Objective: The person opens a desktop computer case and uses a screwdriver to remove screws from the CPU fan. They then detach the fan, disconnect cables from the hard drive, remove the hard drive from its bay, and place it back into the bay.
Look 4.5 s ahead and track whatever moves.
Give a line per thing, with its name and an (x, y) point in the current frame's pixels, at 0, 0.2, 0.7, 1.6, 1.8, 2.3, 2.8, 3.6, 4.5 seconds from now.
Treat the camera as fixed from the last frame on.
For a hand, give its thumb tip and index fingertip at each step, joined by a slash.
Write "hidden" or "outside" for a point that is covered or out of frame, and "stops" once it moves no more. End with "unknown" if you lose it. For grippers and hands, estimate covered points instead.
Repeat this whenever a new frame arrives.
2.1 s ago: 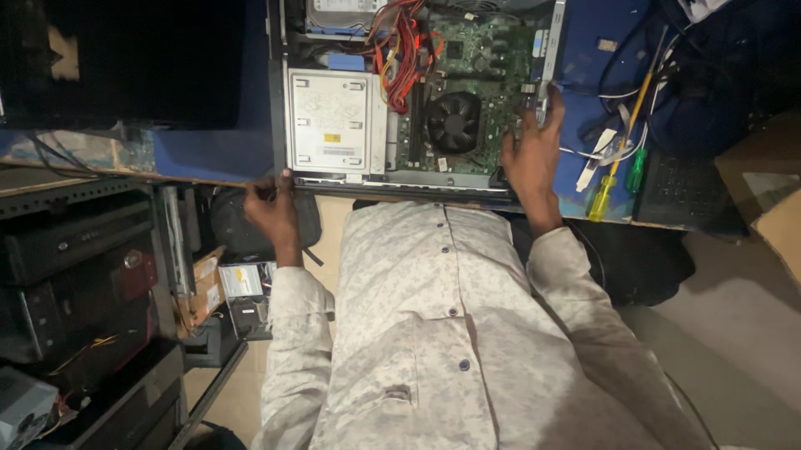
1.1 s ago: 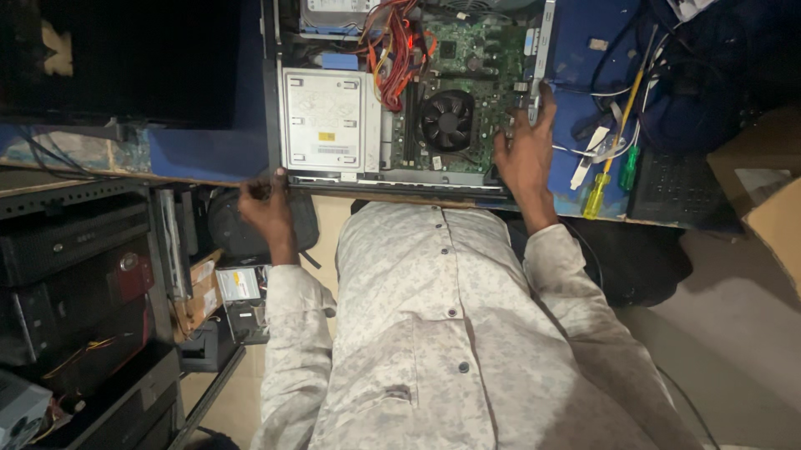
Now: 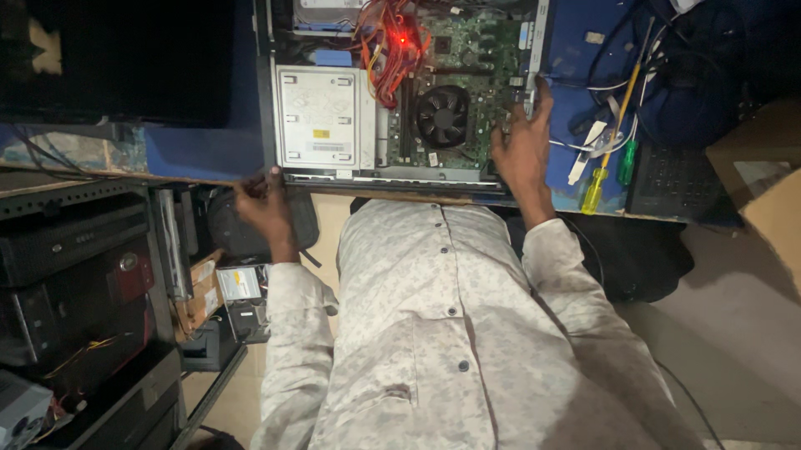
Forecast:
left hand: (277, 167)/(261, 173) (285, 165)/(272, 172) (282, 161)/(268, 172) (286, 165)/(269, 173) (291, 160)/(275, 171) (297, 148)/(275, 164) (289, 153)/(274, 166) (295, 154)/(278, 166) (300, 154)/(287, 165)
right hand: (500, 129)/(511, 102) (513, 124)/(524, 98) (513, 120)/(525, 94) (534, 124)/(548, 100) (530, 126)/(542, 101) (536, 113)/(550, 87) (521, 111)/(534, 86) (532, 110)/(546, 83) (542, 113)/(560, 86)

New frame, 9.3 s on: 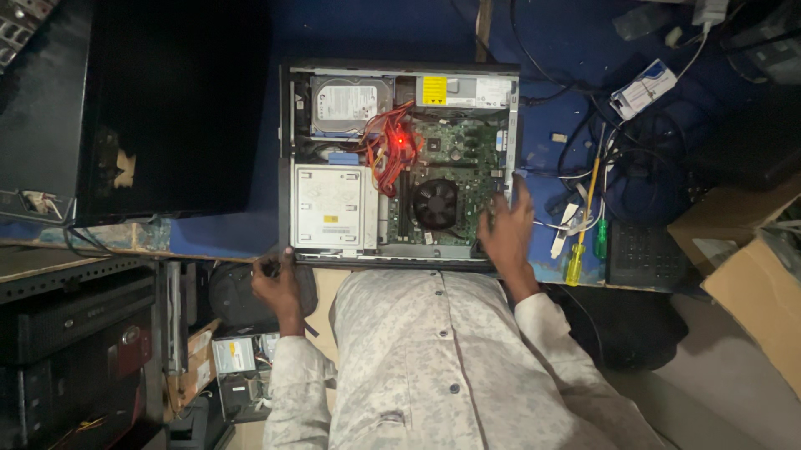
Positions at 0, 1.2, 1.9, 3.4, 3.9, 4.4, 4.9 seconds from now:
right hand: (484, 213)/(493, 198) (473, 203)/(475, 201) (426, 233)/(430, 206) (432, 222)/(434, 209) (465, 192)/(466, 192) (463, 202)/(463, 196) (462, 202)/(463, 196)

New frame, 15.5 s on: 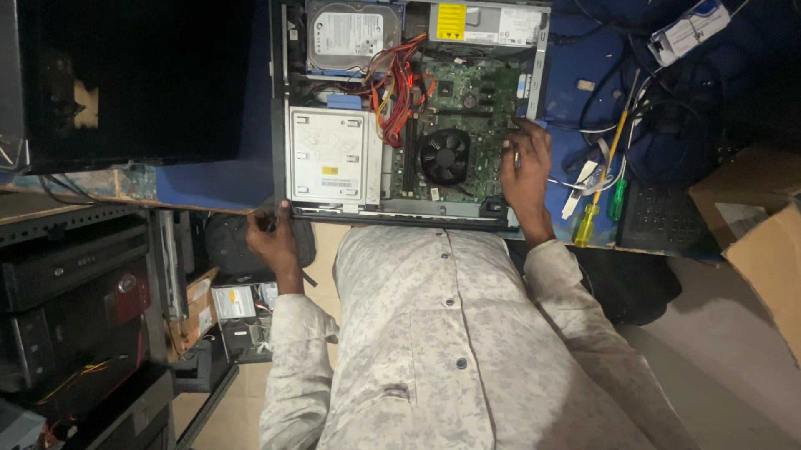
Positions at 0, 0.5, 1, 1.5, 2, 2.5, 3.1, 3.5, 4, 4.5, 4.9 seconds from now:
left hand: (287, 202)/(275, 212) (287, 201)/(275, 213) (287, 200)/(276, 212) (286, 200)/(275, 211) (287, 200)/(275, 211) (286, 200)/(274, 212) (284, 201)/(261, 204) (285, 200)/(272, 212) stops
right hand: (509, 144)/(507, 137) (509, 143)/(507, 136) (509, 143)/(507, 135) (510, 143)/(508, 137) (455, 196)/(464, 164) (449, 194)/(459, 170) (482, 167)/(488, 153) (484, 163)/(488, 152) stops

